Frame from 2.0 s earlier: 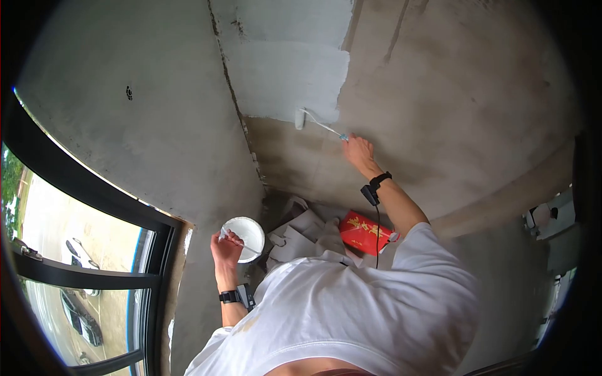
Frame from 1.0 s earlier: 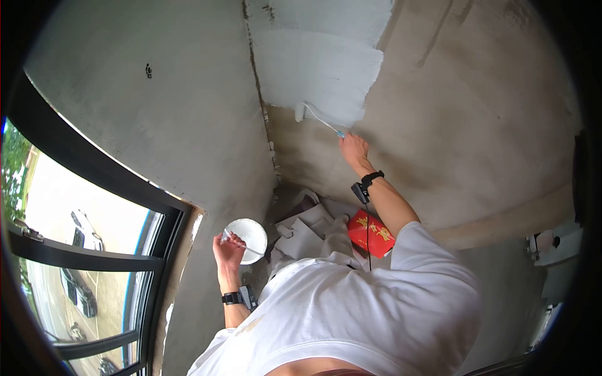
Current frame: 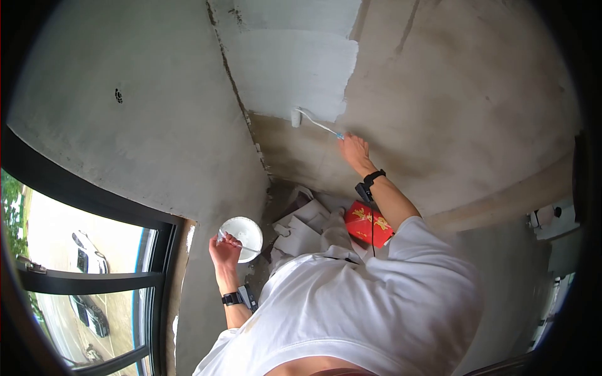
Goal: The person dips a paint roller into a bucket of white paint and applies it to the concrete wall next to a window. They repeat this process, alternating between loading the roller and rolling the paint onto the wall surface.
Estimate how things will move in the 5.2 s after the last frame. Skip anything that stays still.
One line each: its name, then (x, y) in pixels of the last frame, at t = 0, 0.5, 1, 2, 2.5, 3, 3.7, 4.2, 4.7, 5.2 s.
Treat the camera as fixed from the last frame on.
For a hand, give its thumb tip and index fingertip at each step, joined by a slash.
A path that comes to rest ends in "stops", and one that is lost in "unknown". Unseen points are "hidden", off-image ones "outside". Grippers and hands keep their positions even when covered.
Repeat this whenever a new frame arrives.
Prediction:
paint roller with blue handle: (316, 124) (347, 136) (291, 207) (285, 227) (292, 223) (373, 83) outside outside outside outside
small white paint bucket: (241, 240) (252, 223) (262, 219) (259, 234) (257, 231) (247, 239) (240, 253) (238, 252) (240, 246) (244, 248)
left hand: (217, 235)/(224, 237) (229, 210)/(237, 212) (247, 205)/(256, 207) (237, 214)/(245, 220) (228, 215)/(238, 221) (221, 222)/(230, 228) (215, 238)/(224, 244) (213, 237)/(222, 243) (216, 235)/(225, 239) (219, 236)/(228, 242)
right hand: (341, 140)/(347, 139) (369, 157)/(375, 158) (321, 220)/(328, 218) (318, 243)/(316, 234) (326, 243)/(326, 234) (392, 148)/(397, 126) outside outside outside (389, 5)/(383, 26)

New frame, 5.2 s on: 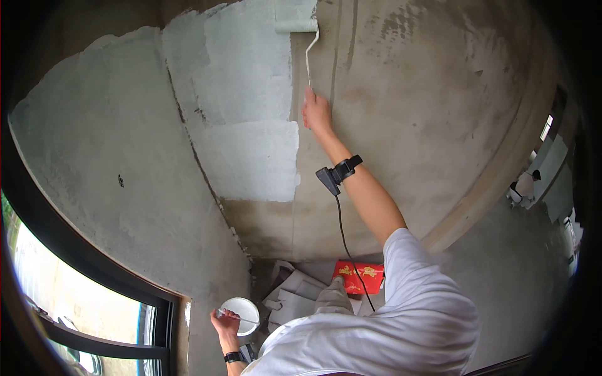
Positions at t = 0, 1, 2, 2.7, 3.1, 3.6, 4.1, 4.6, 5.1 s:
paint roller with blue handle: (307, 56) (309, 95) (310, 143) (324, 50) (331, 36) (332, 104) (326, 166) (330, 141) (343, 75)
small white paint bucket: (239, 317) (239, 324) (238, 332) (240, 330) (238, 327) (241, 323) (246, 314) (241, 322) (241, 323)
left hand: (213, 309)/(223, 313) (212, 318)/(221, 320) (211, 326)/(220, 329) (215, 325)/(223, 328) (213, 322)/(221, 324) (215, 314)/(224, 317) (220, 309)/(228, 312) (216, 315)/(223, 318) (216, 315)/(224, 318)
right hand: (307, 88)/(306, 106) (310, 125)/(309, 142) (310, 171)/(306, 185) (322, 82)/(317, 94) (332, 53)/(327, 66) (333, 135)/(330, 149) (328, 192)/(326, 204) (329, 171)/(324, 183) (342, 107)/(338, 120)

